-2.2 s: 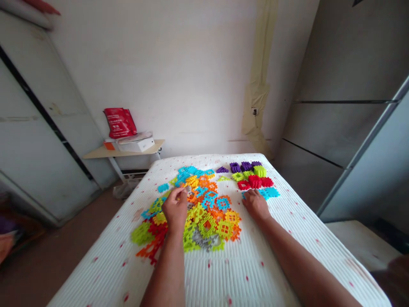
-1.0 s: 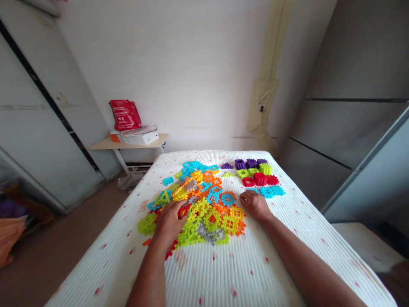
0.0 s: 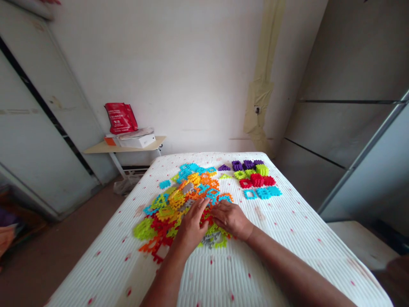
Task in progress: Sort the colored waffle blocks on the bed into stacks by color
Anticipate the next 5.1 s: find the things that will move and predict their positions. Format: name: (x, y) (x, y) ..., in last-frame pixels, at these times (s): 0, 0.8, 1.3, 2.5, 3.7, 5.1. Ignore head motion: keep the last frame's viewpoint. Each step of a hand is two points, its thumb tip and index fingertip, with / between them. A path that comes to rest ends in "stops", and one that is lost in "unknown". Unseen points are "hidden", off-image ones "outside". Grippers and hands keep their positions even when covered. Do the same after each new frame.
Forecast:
red triangular waffle block: (207, 214) (228, 185) stops
red square waffle block: (162, 252) (162, 252) (161, 252) (174, 223) (211, 203) (246, 182)
left hand: (203, 219)/(209, 199) (194, 209)/(196, 200) (155, 242)/(160, 236) (174, 220)/(170, 215) (195, 207)/(201, 203) (195, 208)/(200, 204)
right hand: (213, 218)/(210, 218) (236, 184)/(233, 187) (233, 186)/(232, 189) (224, 192)/(223, 195) (210, 210)/(209, 200) (243, 184)/(245, 186)

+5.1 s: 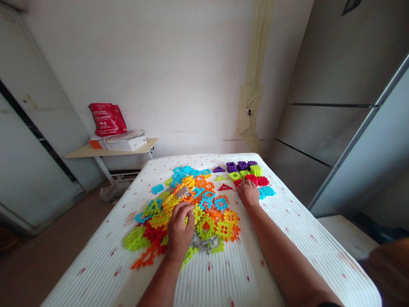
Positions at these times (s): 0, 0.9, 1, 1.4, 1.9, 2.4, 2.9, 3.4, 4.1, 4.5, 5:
red square waffle block: (157, 244) (154, 245) (154, 245) (152, 245) (154, 230) (185, 198) (203, 203) (198, 210) (194, 207) (221, 183) (241, 182)
left hand: (191, 212)/(196, 208) (158, 222)/(162, 217) (148, 234)/(153, 230) (158, 243)/(156, 236) (151, 236)/(149, 234) (183, 207)/(179, 207) (199, 213)/(200, 215) (196, 213)/(195, 209) (191, 210)/(189, 211) stops
right hand: (238, 185)/(240, 187) (235, 185)/(237, 186) (232, 186)/(233, 189) (229, 189)/(231, 193) (228, 190)/(230, 194) (214, 197)/(213, 199) (203, 209)/(201, 203) (204, 218)/(194, 205) (197, 219)/(197, 203) (221, 191)/(223, 185) (239, 185)/(242, 185)

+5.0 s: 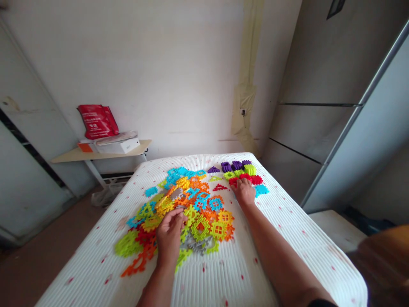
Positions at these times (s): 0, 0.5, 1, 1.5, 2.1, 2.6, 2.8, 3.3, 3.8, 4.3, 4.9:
red square waffle block: (146, 236) (146, 236) (146, 236) (138, 240) (144, 232) (174, 222) (180, 223) (188, 216) (190, 219) (188, 216) (190, 214)
left hand: (183, 213)/(182, 210) (183, 213)/(181, 211) (143, 226)/(144, 222) (149, 234)/(138, 229) (155, 230)/(145, 220) (180, 229)/(173, 212) (186, 228)/(181, 211) (185, 227)/(184, 209) (184, 227)/(182, 213) (182, 218)/(177, 210) (182, 220)/(175, 210)
right hand: (233, 184)/(237, 185) (234, 184)/(236, 185) (226, 186)/(227, 187) (221, 191)/(222, 195) (221, 191)/(221, 195) (195, 212)/(192, 213) (189, 217)/(187, 222) (190, 228)/(186, 213) (195, 232)/(192, 216) (192, 226)/(188, 211) (191, 226)/(187, 209)

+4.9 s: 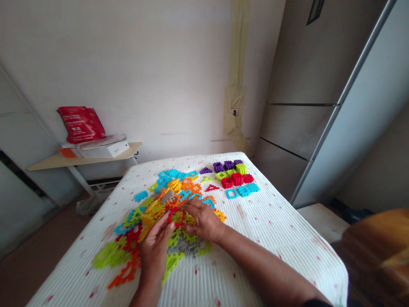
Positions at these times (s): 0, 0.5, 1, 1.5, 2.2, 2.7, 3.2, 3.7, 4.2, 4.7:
red square waffle block: (178, 217) (179, 211) (228, 180) (228, 181) hidden hidden hidden hidden hidden hidden
red square waffle block: (133, 237) (133, 237) (133, 237) (133, 237) (133, 237) (133, 237) (133, 239) (137, 248) (132, 237) (144, 224)
left hand: (173, 223)/(166, 214) (172, 223)/(164, 213) (172, 225)/(167, 218) (172, 225)/(168, 218) (122, 240)/(122, 235) (127, 239)/(117, 235) (136, 239)/(129, 235) (131, 238)/(125, 244) (134, 233)/(129, 239) (139, 228)/(137, 229)
right hand: (182, 229)/(178, 212) (185, 221)/(183, 208) (226, 184)/(228, 182) (227, 183)/(229, 183) (221, 184)/(221, 185) (219, 187)/(218, 187) (218, 188)/(218, 188) (218, 188)/(218, 188) (217, 188)/(217, 192) (218, 188)/(217, 192)

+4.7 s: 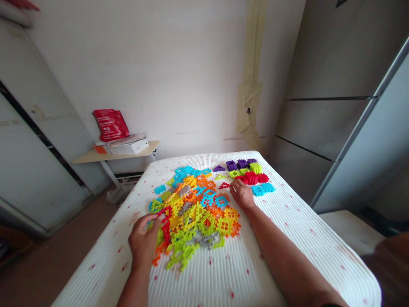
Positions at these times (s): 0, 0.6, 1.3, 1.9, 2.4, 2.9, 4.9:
red square waffle block: (164, 214) (177, 206) (196, 202) (191, 201) (216, 182) (241, 179) hidden
left hand: (160, 217)/(158, 217) (173, 208)/(172, 207) (194, 208)/(191, 207) (192, 207)/(190, 207) (191, 208)/(188, 205) (193, 210)/(191, 209) unknown
right hand: (231, 186)/(230, 189) (224, 189)/(223, 192) (204, 210)/(201, 195) (203, 210)/(202, 198) (217, 192)/(219, 184) (240, 181)/(245, 181) (230, 185)/(231, 188)

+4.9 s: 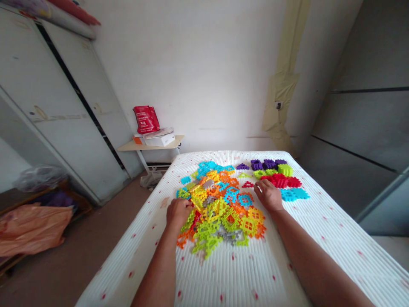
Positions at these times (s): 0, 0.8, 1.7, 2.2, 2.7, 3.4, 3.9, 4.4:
red square waffle block: hidden (209, 193) (221, 197) (223, 201) (219, 203) (236, 182) (268, 179) (268, 180)
right hand: (255, 185)/(256, 187) (253, 185)/(252, 189) (225, 207)/(224, 196) (227, 210)/(219, 202) (228, 207)/(224, 206) (239, 192)/(241, 186) (267, 180)/(271, 181) (267, 181)/(270, 182)

